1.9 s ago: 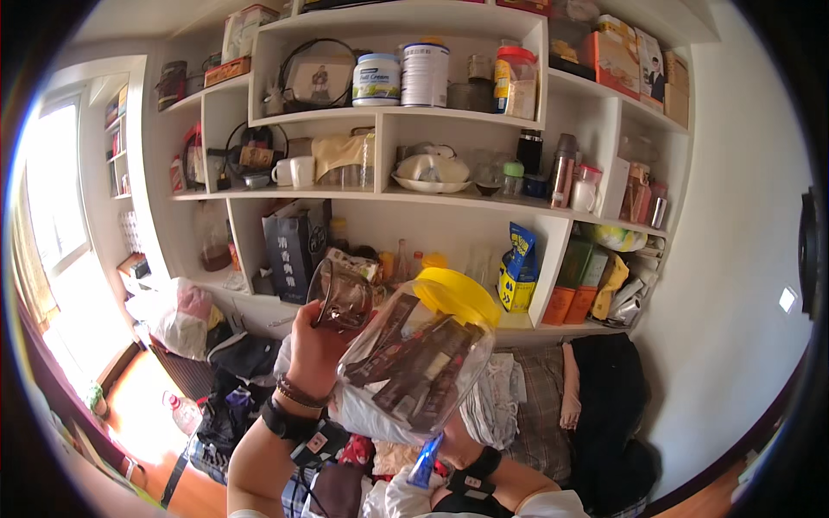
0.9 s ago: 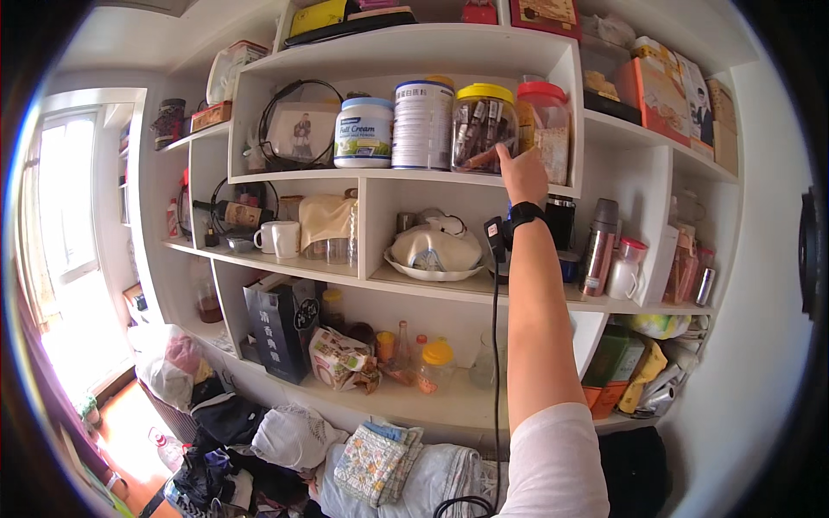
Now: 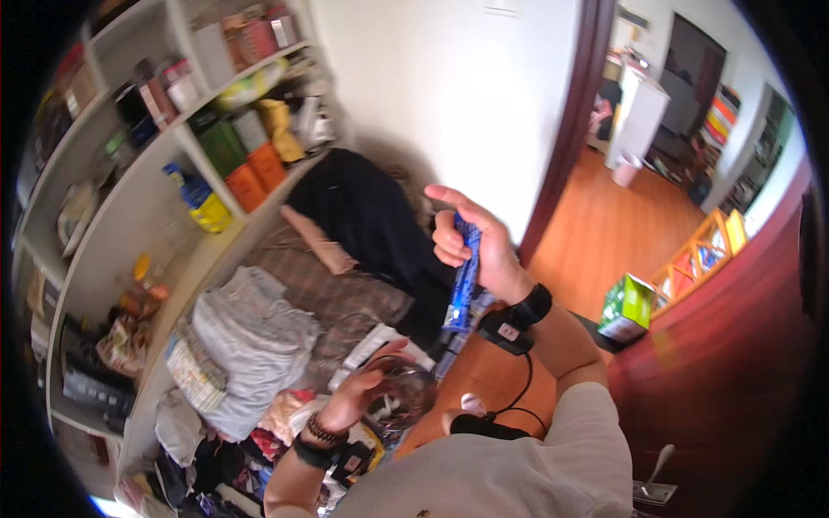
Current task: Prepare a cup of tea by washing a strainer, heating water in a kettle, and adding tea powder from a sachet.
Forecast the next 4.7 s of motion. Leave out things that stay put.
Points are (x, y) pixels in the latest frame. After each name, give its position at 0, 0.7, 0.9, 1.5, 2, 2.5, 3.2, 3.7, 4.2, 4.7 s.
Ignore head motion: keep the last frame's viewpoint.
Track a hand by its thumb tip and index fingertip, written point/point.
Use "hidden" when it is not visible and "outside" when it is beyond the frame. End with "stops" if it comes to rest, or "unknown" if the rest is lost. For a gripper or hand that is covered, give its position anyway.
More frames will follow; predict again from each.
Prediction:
brown glass mug: (398, 394) (671, 244) (674, 212) (659, 156) (659, 137) (708, 127) (742, 167) (754, 187) (773, 218) (769, 209)
blue stick sachet: (462, 275) (666, 239) (684, 220) (682, 178) (715, 181) (735, 180) (748, 185) (759, 201) (777, 224) (775, 228)
metal spoon: hidden (663, 217) (669, 190) (653, 143) (653, 125) (705, 119) (742, 162) (759, 190) (772, 214) (768, 203)
left hand: (380, 373)/(404, 347) (674, 228)/(677, 244) (676, 198)/(679, 212) (657, 148)/(657, 152) (657, 130)/(657, 135) (707, 123)/(709, 128) (743, 164)/(743, 168) (755, 185)/(755, 189) (774, 215)/(773, 219) (770, 206)/(769, 209)
right hand: (464, 204)/(431, 192) (689, 220)/(681, 218) (689, 201)/(685, 201) (695, 167)/(694, 165) (721, 167)/(722, 168) (735, 168)/(736, 168) (751, 184)/(751, 185) (765, 196)/(762, 197) (780, 231)/(779, 233) (779, 226)/(779, 226)

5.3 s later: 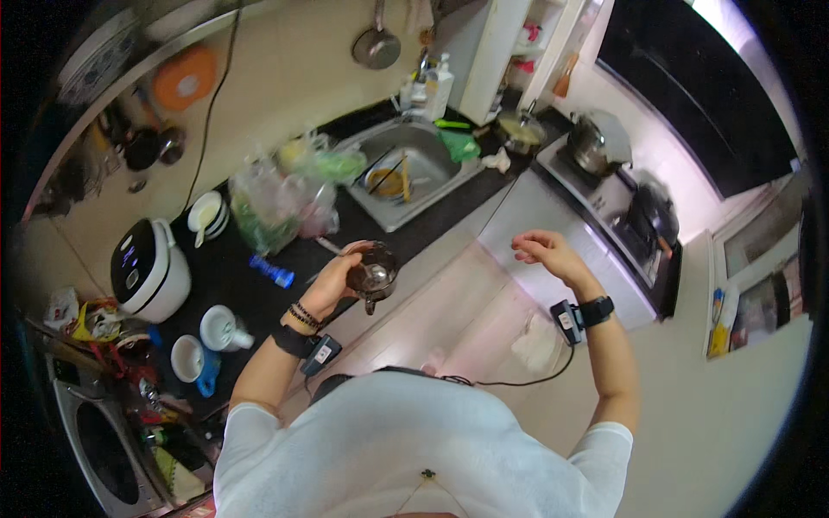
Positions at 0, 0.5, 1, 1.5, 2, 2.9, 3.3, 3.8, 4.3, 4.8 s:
brown glass mug: (372, 272) (406, 166) (394, 159) (406, 165) (404, 157) (407, 167) (413, 155) (407, 158) (409, 159) (415, 165)
left hand: (359, 253)/(374, 249) (392, 153)/(399, 154) (383, 151)/(381, 153) (398, 161)/(391, 165) (393, 159)/(389, 168) (389, 167)/(382, 171) (421, 166)/(420, 160) (416, 144)/(413, 161) (423, 162)/(417, 173) (409, 162)/(403, 165)
right hand: (522, 238)/(514, 241) (475, 159)/(467, 152) (447, 149)/(442, 144) (386, 125)/(381, 110) (418, 157)/(401, 151) (412, 163)/(414, 172) (410, 163)/(408, 171) (412, 167)/(408, 174) (415, 164)/(417, 170) (426, 157)/(432, 167)

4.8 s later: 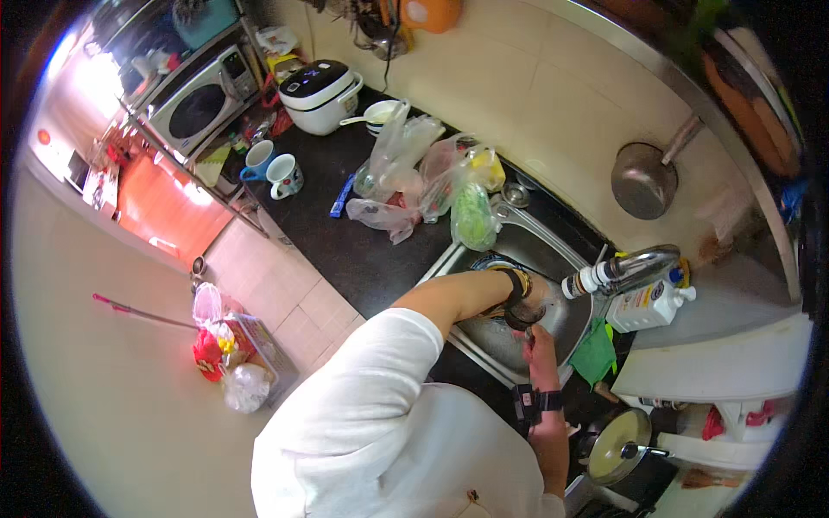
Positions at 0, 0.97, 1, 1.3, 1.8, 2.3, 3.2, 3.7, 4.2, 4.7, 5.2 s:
brown glass mug: (528, 315) (531, 305) (531, 305) (520, 312) (541, 291) (519, 304) (502, 288) (511, 302) (529, 314) (528, 305) (525, 291)
left hand: (536, 306)/(533, 300) (525, 300)/(538, 294) (523, 298)/(538, 293) (519, 317)/(521, 314) (533, 297)/(522, 272) (512, 270)/(521, 286) (487, 284)/(490, 262) (505, 300)/(509, 281) (518, 314)/(531, 293) (512, 301)/(511, 281) (499, 280)/(523, 251)
right hand: (536, 325)/(524, 337) (527, 335)/(529, 336) (525, 335)/(529, 337) (516, 331)/(520, 337) (534, 307)/(525, 314) (528, 312)/(524, 325) (526, 289)/(522, 294) (530, 289)/(526, 301) (539, 314)/(542, 320) (581, 267)/(583, 266) (570, 291)/(570, 294)

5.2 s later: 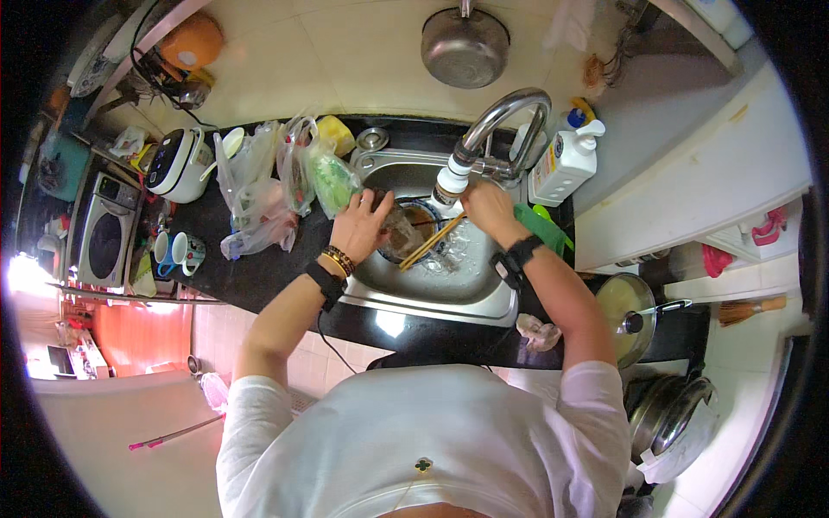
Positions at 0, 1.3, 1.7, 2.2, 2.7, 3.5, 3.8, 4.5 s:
brown glass mug: (395, 231) (398, 286) (443, 315) (394, 279) (233, 285) (202, 264) stops
blue stick sachet: (234, 235) (234, 235) (234, 235) (234, 235) (234, 235) (233, 250) (216, 254) (223, 256)
small white cloth: (538, 332) (416, 289) (473, 296) (539, 338) (539, 338) (539, 338) (539, 338) hidden
left hand: (384, 231)/(387, 192) (395, 273)/(410, 272) (435, 293)/(448, 282) (397, 255)/(399, 236) (229, 274)/(240, 269) (218, 281)/(226, 287) (221, 291)/(229, 294) (196, 355)/(196, 355)
right hand: (468, 199)/(473, 200) (423, 296)/(426, 290) (482, 290)/(462, 282) (484, 336)/(482, 328) (247, 301)/(254, 291) (247, 258)/(252, 259) (229, 268)/(233, 267) (245, 283)/(247, 287)

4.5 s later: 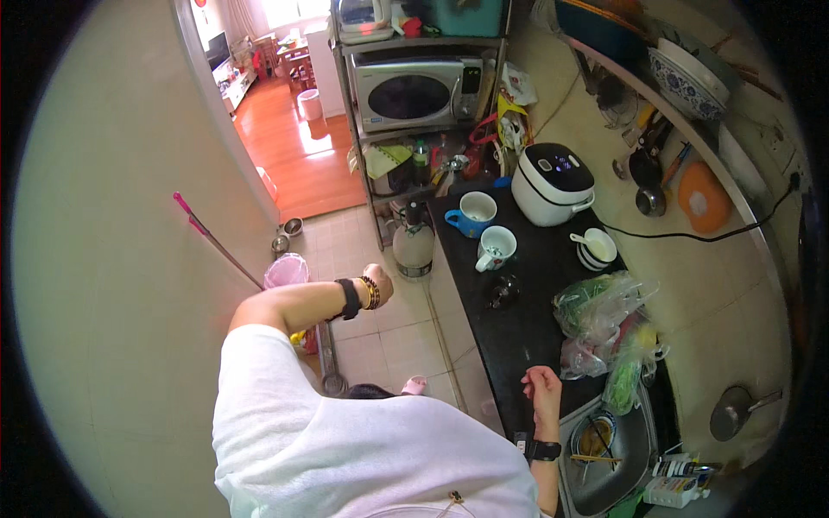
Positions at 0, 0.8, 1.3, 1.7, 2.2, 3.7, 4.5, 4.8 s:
glass kettle with white handle: (364, 16) (364, 16) (364, 16) (364, 16) (369, 12) (431, 126) (472, 250) (470, 242)
glass kettle lid with white knob: hidden hidden outside outside outside (455, 84) (492, 241) (488, 232)
left hand: (385, 314)/(381, 312) (412, 283)/(412, 270) (276, 216)/(276, 215) (263, 215)/(264, 216) (273, 167)/(274, 168) (347, 162)/(354, 163) (393, 169)/(400, 170) (473, 188)/(500, 193)
right hand: (534, 370)/(528, 373) (551, 336)/(573, 323) (367, 118)/(362, 89) (390, 51)/(388, 38) (391, 2)/(399, 7) (433, 170)/(422, 178) (460, 302)/(455, 312) (458, 294)/(454, 302)

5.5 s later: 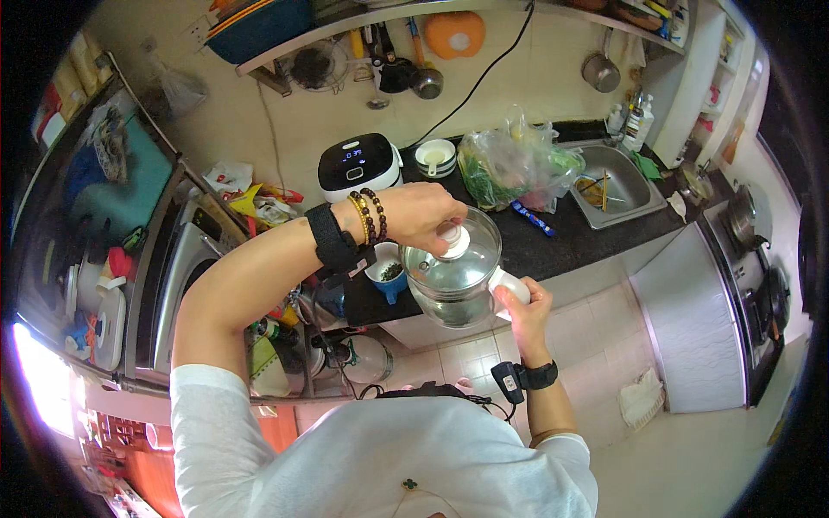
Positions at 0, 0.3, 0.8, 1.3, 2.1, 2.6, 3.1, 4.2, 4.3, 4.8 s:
glass kettle lid with white knob: (452, 243) (445, 241) (424, 205) (436, 227) (435, 238) (414, 251) (411, 254) (408, 248) (408, 248) (413, 242)
left hand: (442, 244)/(450, 225) (442, 238)/(437, 220) (425, 196)/(420, 181) (440, 222)/(430, 209) (380, 206)/(376, 172) (307, 379)/(305, 377) (320, 428)/(319, 431) stops

